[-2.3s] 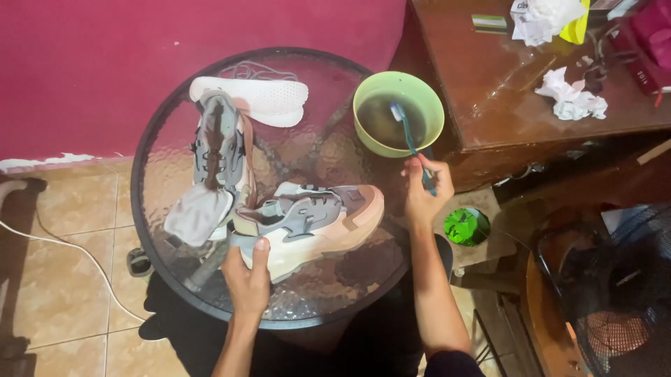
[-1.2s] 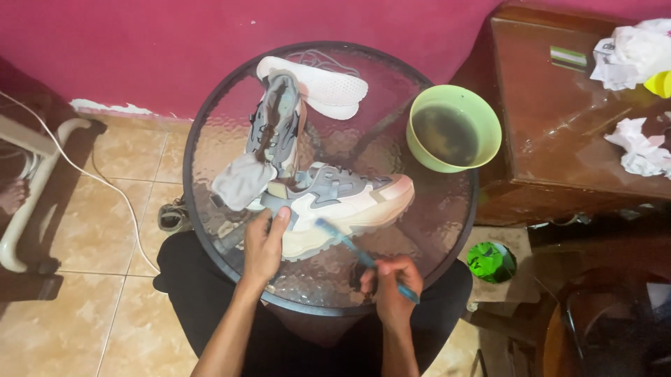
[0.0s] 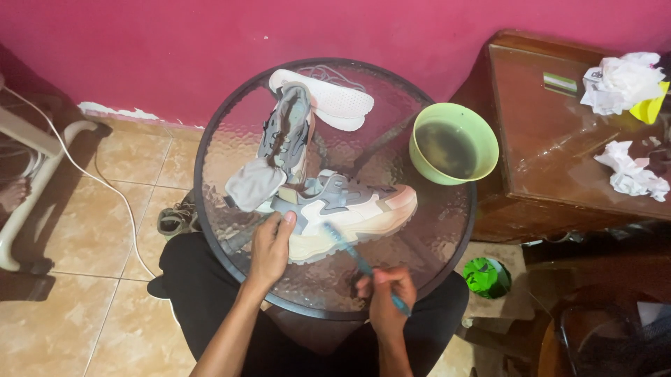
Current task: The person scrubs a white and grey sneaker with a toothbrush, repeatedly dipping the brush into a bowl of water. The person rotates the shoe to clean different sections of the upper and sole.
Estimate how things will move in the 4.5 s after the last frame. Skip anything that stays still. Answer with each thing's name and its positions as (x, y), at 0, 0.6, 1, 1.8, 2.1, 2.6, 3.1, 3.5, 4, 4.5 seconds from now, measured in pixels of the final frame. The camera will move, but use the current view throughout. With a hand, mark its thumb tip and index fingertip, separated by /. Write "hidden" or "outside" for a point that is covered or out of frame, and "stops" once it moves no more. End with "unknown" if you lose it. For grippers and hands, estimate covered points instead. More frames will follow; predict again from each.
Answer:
teal toothbrush: (366, 267) (358, 267) (350, 273) (378, 269) (374, 268) (376, 268) (381, 270) (368, 271) (379, 270) (367, 267)
right hand: (379, 272)/(379, 280) (372, 276)/(370, 278) (373, 278)/(370, 280) (401, 273)/(394, 279) (393, 275)/(386, 278) (395, 274)/(388, 276) (407, 272)/(398, 273) (381, 273)/(373, 268) (401, 272)/(394, 269) (379, 278)/(369, 266)

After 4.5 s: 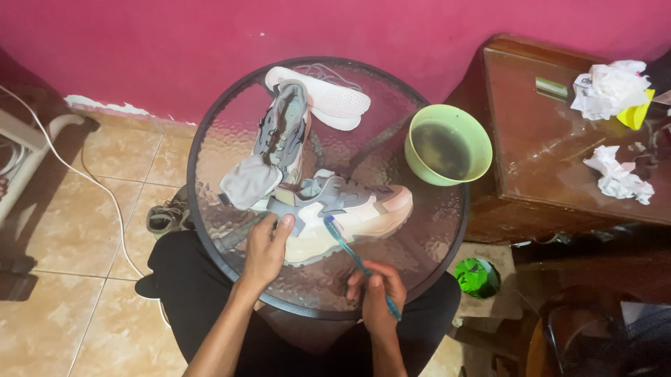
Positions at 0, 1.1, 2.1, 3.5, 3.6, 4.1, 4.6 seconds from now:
teal toothbrush: (363, 267) (351, 278) (367, 271) (377, 264) (348, 283) (348, 287) (353, 277)
right hand: (374, 278)/(365, 266) (369, 281)/(357, 280) (384, 276)/(373, 277) (397, 271)/(385, 272) (363, 282)/(355, 289) (367, 290)/(352, 291) (373, 284)/(357, 284)

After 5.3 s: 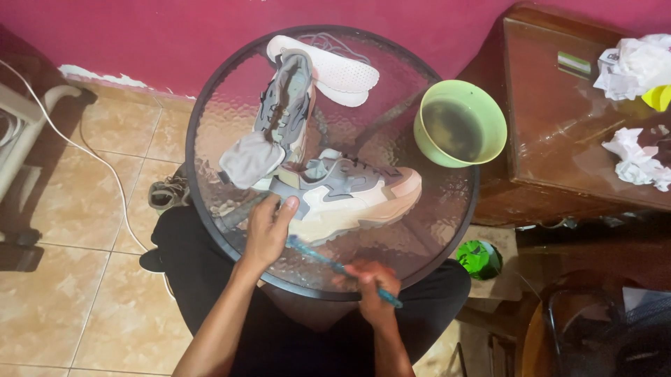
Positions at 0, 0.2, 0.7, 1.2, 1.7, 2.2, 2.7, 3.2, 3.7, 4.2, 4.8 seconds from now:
teal toothbrush: (344, 271) (342, 273) (337, 275) (339, 272) (339, 280) (378, 253) (388, 256) (376, 249) (391, 246) (370, 250) (384, 247)
left hand: (292, 199)/(281, 219) (293, 198)/(277, 220) (292, 196)/(279, 216) (293, 200)/(303, 200) (290, 196)/(275, 216) (283, 188)/(272, 215) (281, 188)/(278, 216) (280, 187)/(278, 216) (283, 188)/(280, 216) (299, 199)/(270, 218) (296, 198)/(272, 220)
right hand: (364, 275)/(349, 273) (360, 279)/(343, 273) (358, 283)/(339, 277) (360, 287)/(341, 274) (365, 284)/(341, 279) (392, 258)/(386, 261) (409, 265)/(394, 262) (397, 256)/(384, 250) (411, 255)/(402, 251) (385, 263)/(369, 252) (403, 256)/(385, 250)

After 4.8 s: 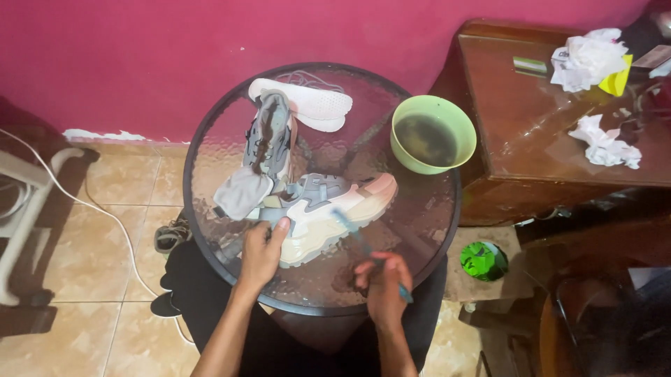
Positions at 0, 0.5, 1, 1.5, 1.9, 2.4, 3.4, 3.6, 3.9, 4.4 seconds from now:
teal toothbrush: (372, 256) (350, 267) (363, 261) (376, 254) (345, 276) (347, 265) (345, 262) (340, 260) (348, 252) (355, 249)
left hand: (285, 221)/(265, 245) (284, 221)/(267, 245) (284, 221)/(266, 245) (285, 222)/(265, 245) (284, 222)/(267, 246) (284, 222)/(265, 246) (286, 222)/(268, 247) (286, 222)/(268, 246) (300, 239)/(296, 236) (302, 239)/(286, 244)
right hand: (391, 262)/(374, 258) (367, 271)/(347, 270) (378, 265)/(361, 261) (392, 261)/(378, 253) (361, 272)/(343, 272) (363, 269)/(349, 266) (361, 267)/(347, 265) (356, 264)/(343, 263) (365, 254)/(349, 255) (372, 254)/(360, 256)

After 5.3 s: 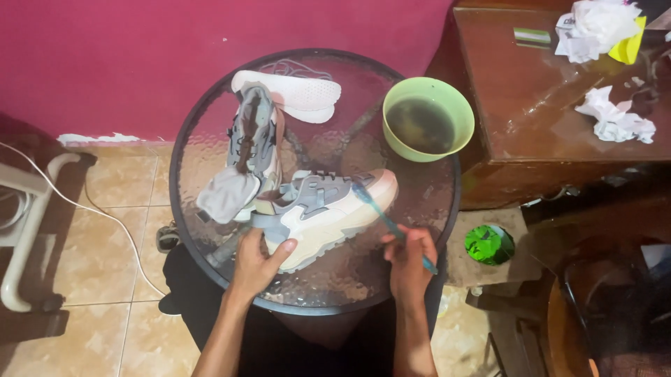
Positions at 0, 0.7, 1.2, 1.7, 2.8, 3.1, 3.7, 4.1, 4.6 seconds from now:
teal toothbrush: (395, 229) (411, 227) (409, 228) (417, 225) (467, 153) (476, 164) (429, 205) (419, 219) (425, 218)
left hand: (296, 238)/(283, 231) (298, 244)/(289, 228) (296, 243)/(288, 225) (290, 239)/(281, 235) (292, 240)/(285, 224) (288, 239)/(281, 223) (286, 234)/(282, 225) stops
right hand: (415, 233)/(403, 230) (422, 229)/(416, 239) (429, 232)/(417, 235) (440, 224)/(425, 227) (478, 144)/(461, 149) (490, 157)/(472, 162) (447, 201)/(438, 213) (437, 211)/(434, 220) (444, 216)/(439, 223)

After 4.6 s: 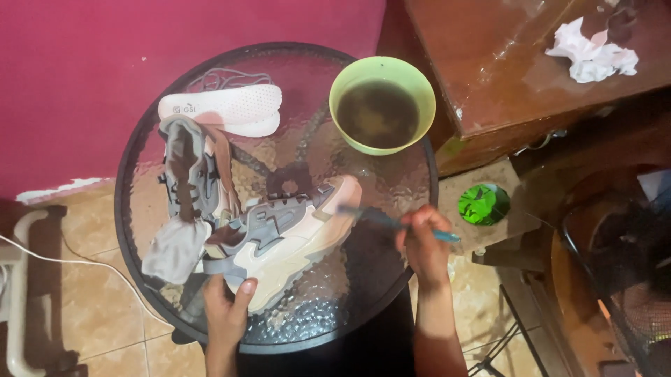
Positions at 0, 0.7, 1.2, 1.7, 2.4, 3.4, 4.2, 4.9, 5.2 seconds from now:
teal toothbrush: (397, 223) (402, 216) (390, 232) (386, 236) (401, 213) (401, 205) (397, 206) (399, 236) (400, 247)
white and grey sneaker: (282, 239) (289, 242) (287, 241) (286, 240) (286, 241) (288, 240) (309, 251) (328, 281) (326, 282)
left hand: (249, 280)/(246, 263) (257, 285)/(248, 268) (254, 282)/(246, 266) (251, 282)/(247, 261) (247, 280)/(249, 261) (251, 282)/(249, 265) (290, 303)/(251, 270) (275, 347)/(293, 321) (282, 346)/(297, 324)
right hand: (417, 217)/(413, 226) (417, 209)/(411, 221) (404, 223)/(407, 234) (398, 223)/(398, 232) (416, 203)/(411, 217) (415, 195)/(409, 210) (409, 197)/(406, 210) (413, 233)/(417, 248) (412, 242)/(415, 255)

